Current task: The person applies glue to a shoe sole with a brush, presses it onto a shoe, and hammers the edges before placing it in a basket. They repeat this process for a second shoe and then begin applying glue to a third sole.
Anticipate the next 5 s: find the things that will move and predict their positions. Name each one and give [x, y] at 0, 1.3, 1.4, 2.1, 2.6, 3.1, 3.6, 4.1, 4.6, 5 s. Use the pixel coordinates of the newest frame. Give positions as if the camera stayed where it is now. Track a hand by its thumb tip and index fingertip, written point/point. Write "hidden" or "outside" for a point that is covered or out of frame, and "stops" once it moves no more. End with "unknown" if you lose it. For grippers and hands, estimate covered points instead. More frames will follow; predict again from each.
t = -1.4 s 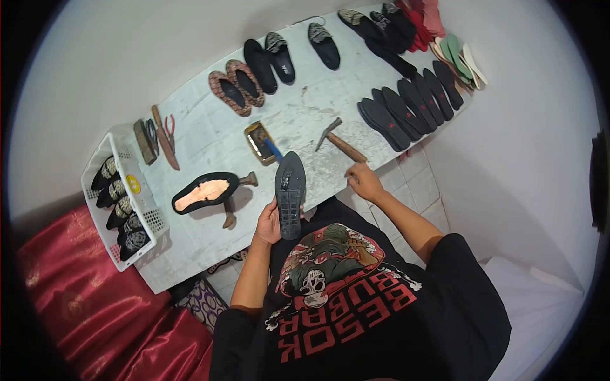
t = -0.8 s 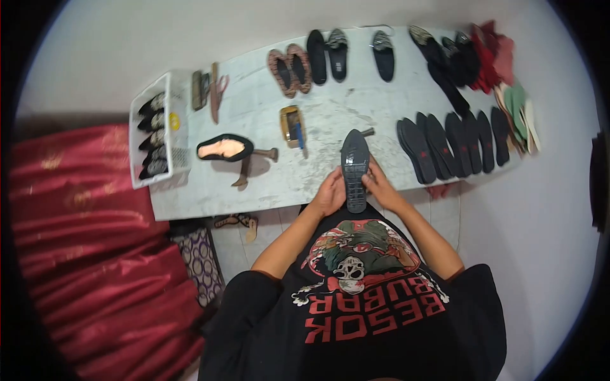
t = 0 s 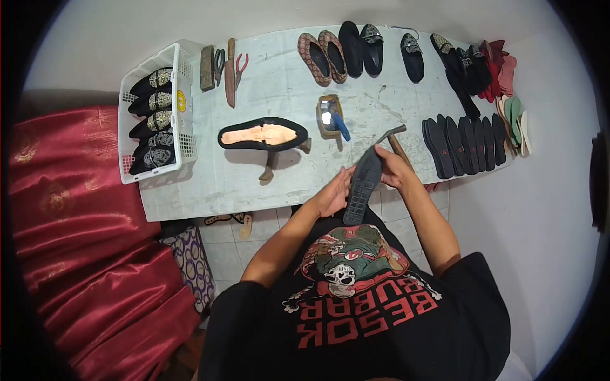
black rubber sole with red logo: [364, 185] [305, 162] [291, 158] [255, 134] [255, 134] [253, 134] [255, 134] [250, 134] stops
left hand: [343, 165]/[361, 166] [280, 182]/[272, 152] [265, 176]/[255, 144] [235, 151]/[227, 124] [227, 150]/[220, 122] [224, 142]/[220, 120] [228, 140]/[225, 121] [227, 150]/[224, 122] [222, 143]/[216, 124] [222, 136]/[225, 123]
right hand: [376, 144]/[367, 151] [338, 163]/[334, 143] [326, 160]/[324, 141] [292, 133]/[296, 121] [290, 131]/[296, 119] [283, 131]/[295, 111] [294, 133]/[299, 117] [279, 155]/[276, 116] [263, 154]/[256, 125] [267, 150]/[263, 120]

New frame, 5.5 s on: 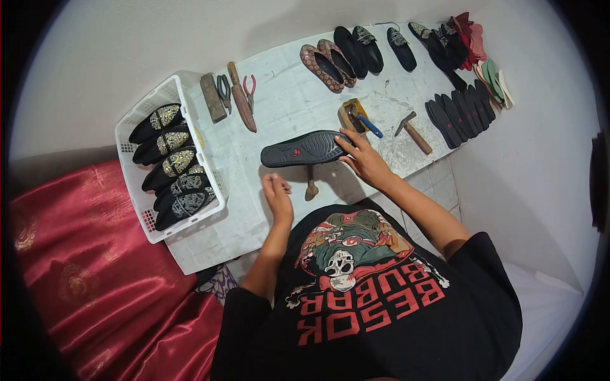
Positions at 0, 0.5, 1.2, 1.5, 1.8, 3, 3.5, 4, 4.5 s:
left hand: [276, 175]/[278, 173] [289, 169]/[266, 146] [277, 167]/[272, 144] [277, 170]/[270, 146] [278, 169]/[270, 146] [313, 168]/[315, 137] [319, 163]/[315, 131] [319, 164]/[328, 133] [320, 156]/[333, 131]
right hand: [341, 160]/[337, 139] [335, 165]/[320, 140] [325, 163]/[310, 147] [324, 162]/[309, 147] [322, 162]/[307, 147] [425, 149]/[423, 125] [414, 135]/[409, 117] [339, 158]/[325, 149] [403, 167]/[394, 159]

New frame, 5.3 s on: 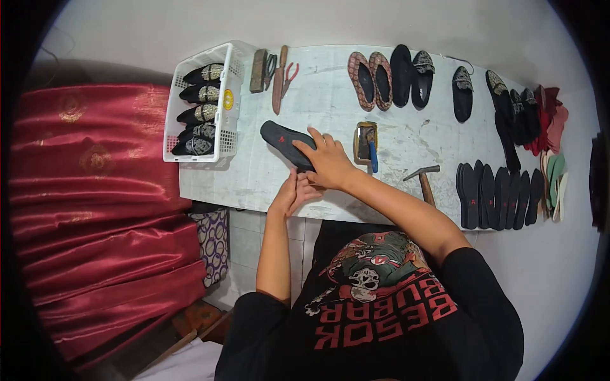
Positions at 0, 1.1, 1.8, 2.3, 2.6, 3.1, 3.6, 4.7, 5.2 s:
hammer with wooden handle: [425, 186] [425, 186] [433, 189] [358, 152] [325, 146] [308, 147] [308, 153] [285, 137] [297, 139]
left hand: [296, 168]/[317, 173] [289, 172]/[321, 162] [290, 162]/[310, 136] stops
right hand: [311, 173]/[299, 144] [434, 198]/[445, 186] [435, 206]/[439, 197] [364, 171]/[365, 144] [340, 173]/[335, 150] [322, 163]/[311, 137] [321, 169]/[310, 148] [299, 146]/[290, 123] [310, 156]/[301, 132]

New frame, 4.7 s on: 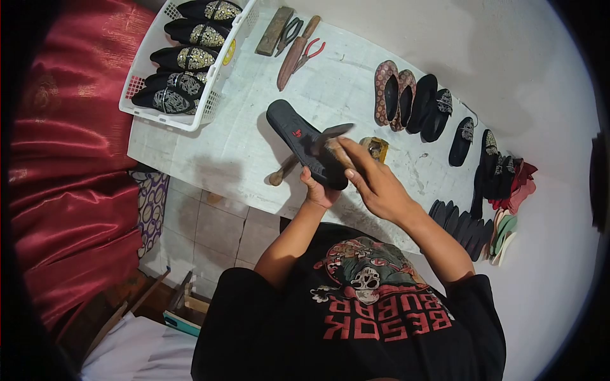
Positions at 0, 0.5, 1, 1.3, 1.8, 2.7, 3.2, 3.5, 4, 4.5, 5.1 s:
black rubber sole with red logo: [306, 143] [307, 143] [303, 142] [304, 143] [306, 144] [293, 132] [290, 129] [286, 124] [293, 128] [309, 139] [332, 144]
black shoe upper with tan underside: [305, 147] [306, 146] [301, 145] [303, 147] [305, 148] [292, 136] [289, 133] [285, 128] [292, 131] [306, 143] [328, 148]
hammer with wooden handle: [339, 154] [340, 155] [318, 157] [332, 138] [324, 143] [322, 142] [319, 133] [293, 125] [322, 141] [356, 187] [369, 200]
left hand: [302, 168]/[328, 143] [304, 168]/[327, 144] [300, 168]/[325, 147] [306, 168]/[325, 144] [299, 175]/[298, 172] [295, 144]/[279, 119] [294, 144]/[283, 120] [293, 143]/[283, 122] [296, 144]/[280, 119] [297, 144]/[278, 120] [326, 182]/[331, 164]
right hand: [349, 171]/[345, 135] [346, 178]/[343, 145] [327, 181]/[321, 149] [335, 158]/[334, 127] [333, 165]/[330, 132] [324, 161]/[328, 132] [319, 152]/[323, 119] [296, 138]/[298, 107] [321, 155]/[333, 130] [356, 204]/[363, 177] [372, 215]/[378, 189]

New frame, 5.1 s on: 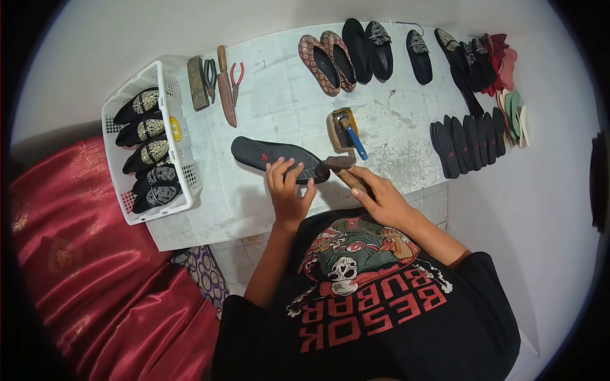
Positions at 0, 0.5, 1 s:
black rubber sole with red logo: [279, 159] [301, 158] [296, 162]
black shoe upper with tan underside: [279, 164] [301, 162] [297, 166]
hammer with wooden handle: [348, 177] [413, 166] [404, 170]
right hand: [355, 189]/[348, 164] [410, 178]/[413, 165] [404, 174]/[406, 165]

